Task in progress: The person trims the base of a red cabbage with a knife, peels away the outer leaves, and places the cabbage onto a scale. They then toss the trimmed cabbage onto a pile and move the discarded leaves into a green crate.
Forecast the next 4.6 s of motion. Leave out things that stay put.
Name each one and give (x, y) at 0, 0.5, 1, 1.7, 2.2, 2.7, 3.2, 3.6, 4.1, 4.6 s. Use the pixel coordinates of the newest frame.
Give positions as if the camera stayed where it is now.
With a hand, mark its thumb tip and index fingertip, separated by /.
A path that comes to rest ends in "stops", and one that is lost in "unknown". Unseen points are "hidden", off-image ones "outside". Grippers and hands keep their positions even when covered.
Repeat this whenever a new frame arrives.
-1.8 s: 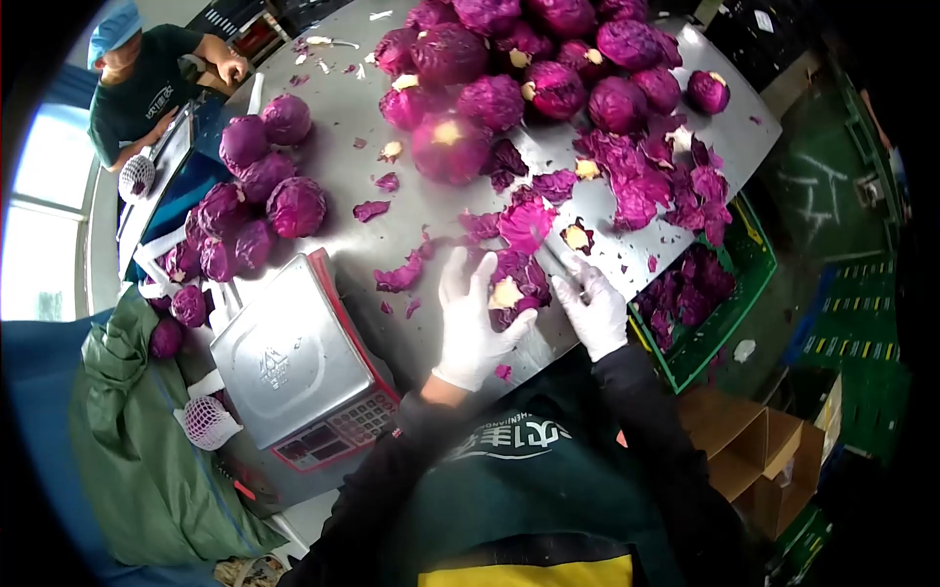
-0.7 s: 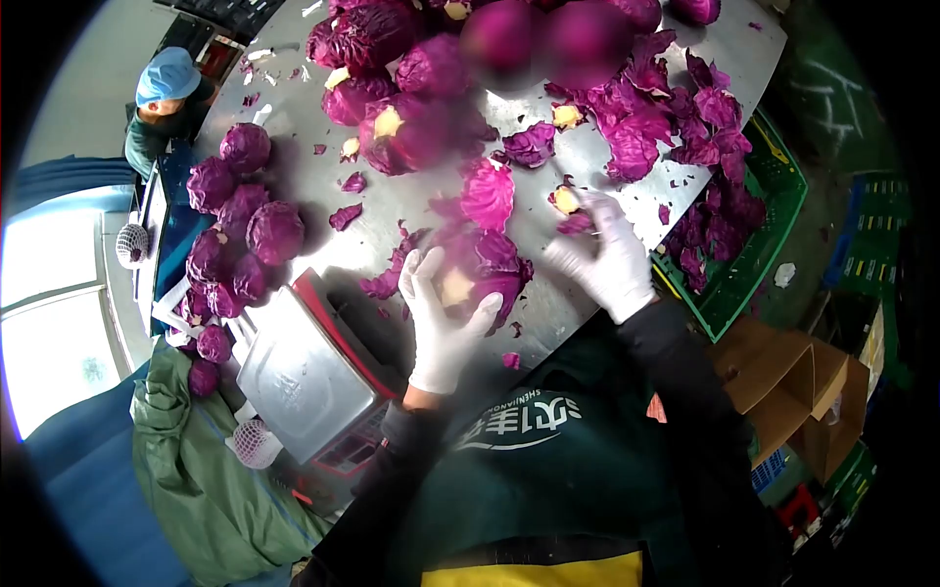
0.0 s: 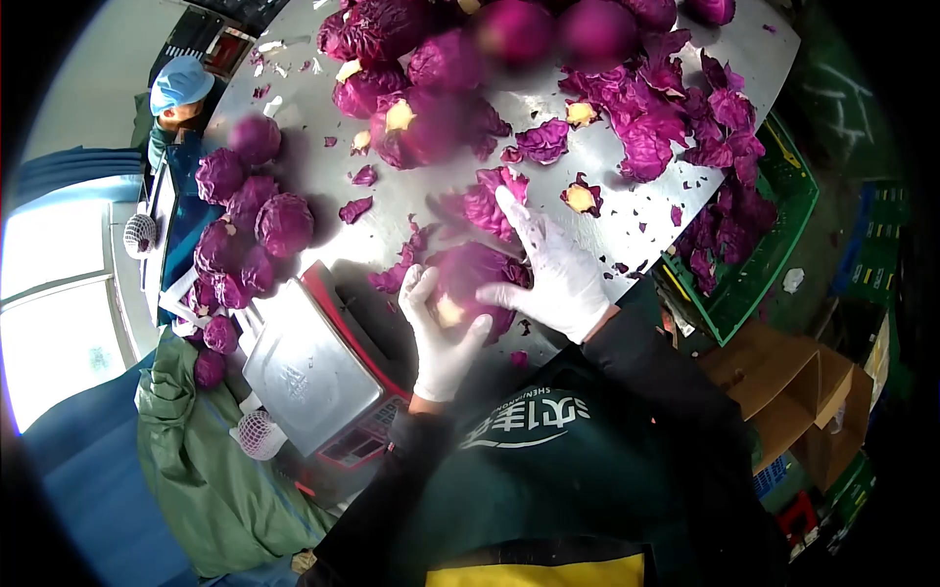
knife with wooden handle: hidden hidden (505, 197) (502, 241) (494, 242) (491, 294) (514, 257) (567, 240) (539, 233) (508, 227)
large red cabbage: (473, 289) (464, 283) (465, 262) (478, 262) (473, 269) (467, 263) (454, 266) (443, 261) (442, 259) (475, 262)
left hand: (491, 317)/(430, 272) (456, 303)/(417, 284) (496, 305)/(446, 220) (515, 290)/(441, 229) (507, 301)/(431, 258) (514, 303)/(432, 245) (491, 295)/(416, 265) (458, 276)/(413, 257) (461, 286)/(418, 239) (491, 319)/(460, 229)
right hand: (490, 283)/(516, 188) (532, 249)/(544, 226) (517, 235)/(509, 213) (517, 256)/(523, 207) (490, 287)/(506, 229) (511, 293)/(509, 250) (486, 287)/(502, 235) (545, 250)/(555, 234) (578, 233)/(583, 220) (502, 279)/(509, 232)

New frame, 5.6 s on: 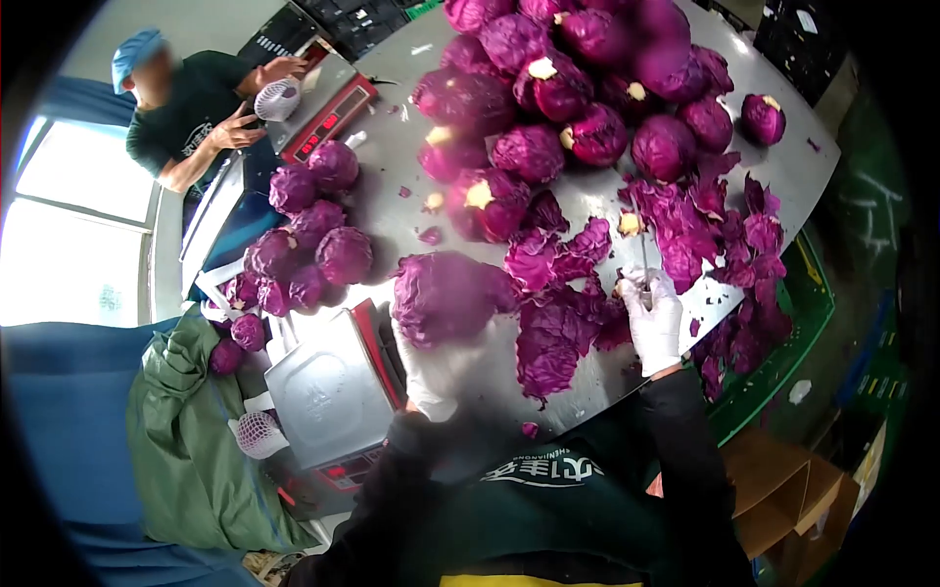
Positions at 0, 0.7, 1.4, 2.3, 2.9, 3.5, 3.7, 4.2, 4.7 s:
knife with wooden handle: (645, 279) (579, 347) (501, 359) (520, 328) (633, 277) (777, 364) (752, 401) (740, 416) (734, 413)
large red cabbage: (442, 299) (444, 392) (428, 404) (219, 307) (242, 291) stops
heap of purple cabbage leaves: (690, 227) (690, 227) (690, 227) (643, 254) (706, 246) (746, 325) (738, 338) stops
bunch of peeled cabbage leaves: (555, 301) (529, 347) (511, 358) (545, 310) (662, 300) (734, 343) stops
loose purple leaf scraps: hidden hidden hidden hidden (546, 257) (543, 256) (598, 238) (768, 205) (809, 236)
left hand: (403, 306)/(443, 282) (445, 404)/(512, 388) (346, 465)/(366, 351) (233, 308)/(193, 306) (233, 283)/(199, 288) (543, 329)/(529, 255) (609, 288)/(587, 224) (771, 272)/(777, 222) (795, 301)/(810, 256)
right hand: (623, 285)/(624, 280) (561, 367)/(552, 317) (474, 417)/(465, 344) (499, 349)/(507, 320) (609, 276)/(621, 252) (781, 345)/(783, 337) (754, 385)/(756, 376) (750, 395)/(746, 388) (750, 390)/(745, 382)

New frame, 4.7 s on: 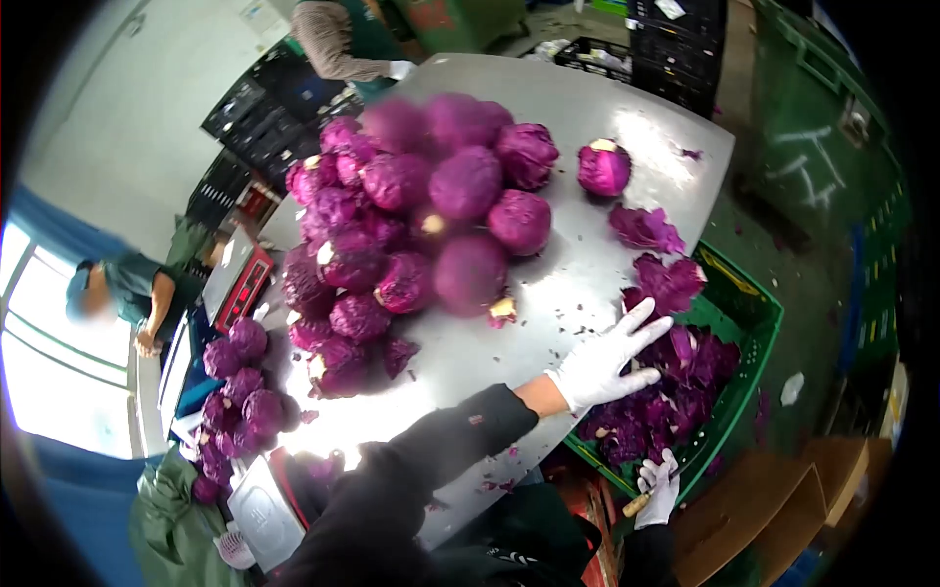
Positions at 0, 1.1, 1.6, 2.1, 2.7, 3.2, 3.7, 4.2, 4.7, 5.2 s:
knife with wooden handle: (656, 487) (507, 472) (412, 486) (421, 501) (428, 479) (393, 478) (396, 477) (424, 461) (450, 444) (388, 476)
red cabbage with pale stem: (351, 258) (396, 390) (389, 480) (396, 502) (395, 504) (401, 480) (401, 472) (406, 479) (389, 468) (395, 476)
left hand: (653, 380)/(665, 319) (348, 433)/(362, 342) (329, 475)/(374, 453) (402, 532)/(362, 471) (399, 534)/(367, 469) (408, 510)/(361, 455) (412, 503)/(365, 449) (418, 512)/(366, 460) (389, 486)/(353, 443) (403, 500)/(369, 448)
right hand: (670, 460)/(668, 451) (502, 435)/(492, 419) (379, 510)/(391, 463) (423, 517)/(422, 498) (436, 498)/(440, 486) (395, 496)/(393, 470) (406, 488)/(393, 454) (427, 439)/(441, 429) (431, 445)/(444, 435) (391, 486)/(394, 453)

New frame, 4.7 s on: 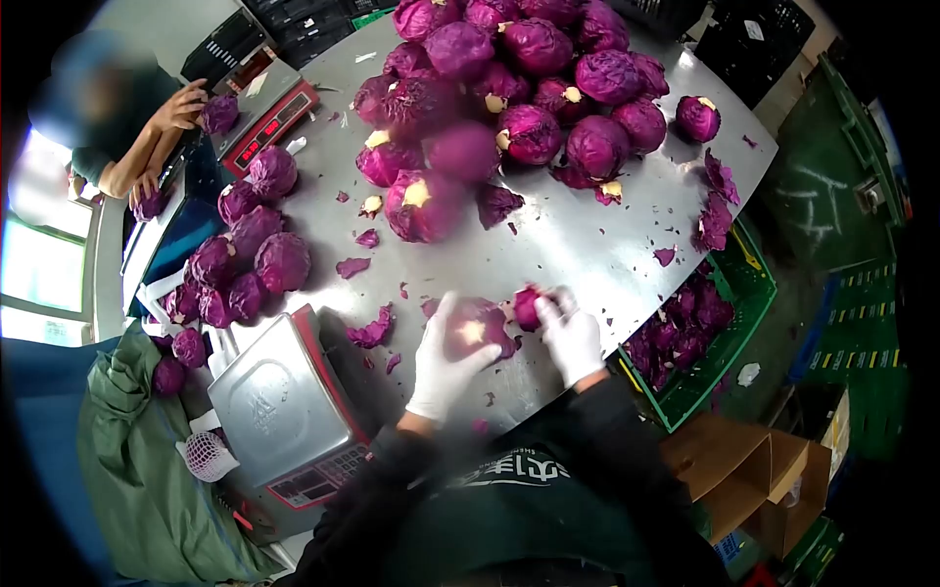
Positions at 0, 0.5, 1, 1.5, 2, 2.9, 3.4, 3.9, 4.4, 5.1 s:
knife with wooden handle: (558, 305) (505, 332) (489, 352) (474, 371) (499, 371) (524, 307) (501, 332) (483, 345) (489, 330) (494, 359)
red cabbage with pale stem: (476, 332) (482, 345) (484, 354) (449, 376) (455, 364) (476, 367) (467, 354) (466, 355) (472, 348) (465, 342)
left hand: (493, 348)/(445, 295) (506, 367)/(478, 298) (494, 388)/(485, 320) (469, 397)/(438, 339) (462, 369)/(428, 336) (451, 350)/(459, 345) (441, 343)/(427, 334) (486, 373)/(449, 315) (492, 365)/(452, 313) (486, 377)/(445, 324)
right hand: (539, 304)/(547, 297) (512, 343)/(513, 304) (537, 276)/(549, 271) (468, 382)/(468, 341) (474, 385)/(499, 325) (502, 325)/(508, 327) (485, 362)/(490, 331) (495, 365)/(502, 314) (495, 345)/(499, 311) (484, 371)/(480, 328)

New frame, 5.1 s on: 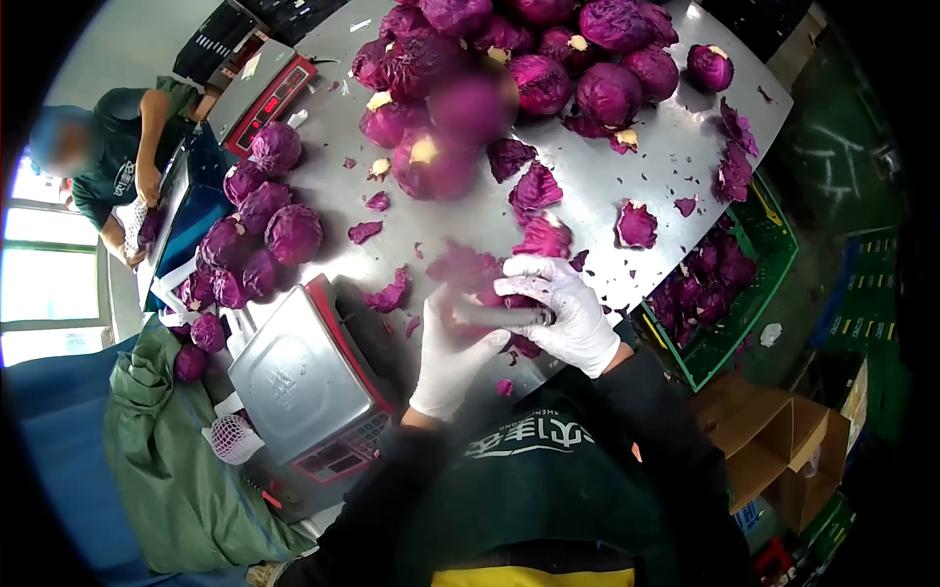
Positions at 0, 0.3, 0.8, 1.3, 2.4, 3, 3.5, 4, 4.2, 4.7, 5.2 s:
knife with wooden handle: (514, 316) (617, 238) (545, 247) (475, 288) (717, 259) (569, 222) (597, 269) (539, 337) (533, 328) (542, 294) (521, 325)
red cabbage with pale stem: (485, 301) (479, 304) (456, 297) (326, 259) (243, 181) stops
dark red cabbage: (423, 65) (423, 65) (423, 65) (423, 65) (423, 65) (424, 58) (516, 281) (505, 334) (503, 334) (499, 323) (507, 315)
small bunch of cabbage leaves: (477, 269) (477, 269) (477, 269) (457, 288) (707, 266) hidden hidden hidden hidden hidden hidden
cut cabbage stem slice: hidden hidden hidden hidden hidden hidden hidden hidden (522, 317) (532, 261) (532, 261)
left hand: (506, 335)/(461, 281) (457, 314)/(463, 285) (407, 302)/(479, 292) (231, 309)/(242, 272) (247, 165)/(210, 150) (443, 45)/(384, 49) (526, 318)/(517, 225) (518, 360)/(492, 292) (515, 362)/(493, 294) (510, 359)/(464, 301) (542, 347)/(514, 288)
right hand: (504, 328)/(498, 283) (558, 251)/(568, 243) (527, 263)/(521, 247) (459, 307)/(456, 290) (711, 265)/(725, 238) (565, 198)/(560, 182) (596, 297)/(594, 272) (553, 359)/(560, 354) (549, 350)/(553, 343) (532, 316)/(526, 284) (539, 340)/(537, 288)

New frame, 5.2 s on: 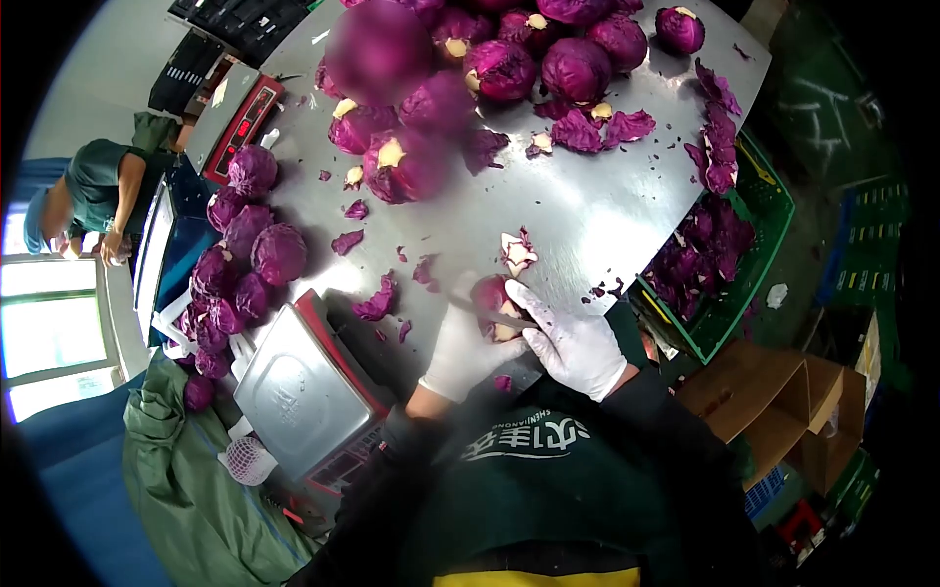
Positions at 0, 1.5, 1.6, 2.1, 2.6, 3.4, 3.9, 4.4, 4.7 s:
knife with wooden handle: (507, 320) (536, 286) (533, 285) (519, 280) (512, 310) (514, 300) (491, 300) (488, 274) (486, 258)
dark red cabbage: (495, 310) (492, 313) (487, 313) (487, 324) (476, 309) (482, 310) (477, 323) (472, 310) (480, 303)
left hand: (532, 339)/(497, 282) (519, 342)/(471, 276) (511, 343)/(461, 277) (499, 345)/(453, 286) (507, 336)/(453, 277) (508, 344)/(451, 270) (499, 351)/(443, 269) (490, 333)/(436, 281) (496, 330)/(436, 270)
right hand: (528, 333)/(518, 280) (517, 294)/(520, 267) (555, 256)/(563, 240) (498, 286)/(492, 268) (512, 328)/(509, 277) (491, 322)/(494, 269) (483, 332)/(472, 278) (525, 236)/(538, 239) (512, 276)/(499, 239)

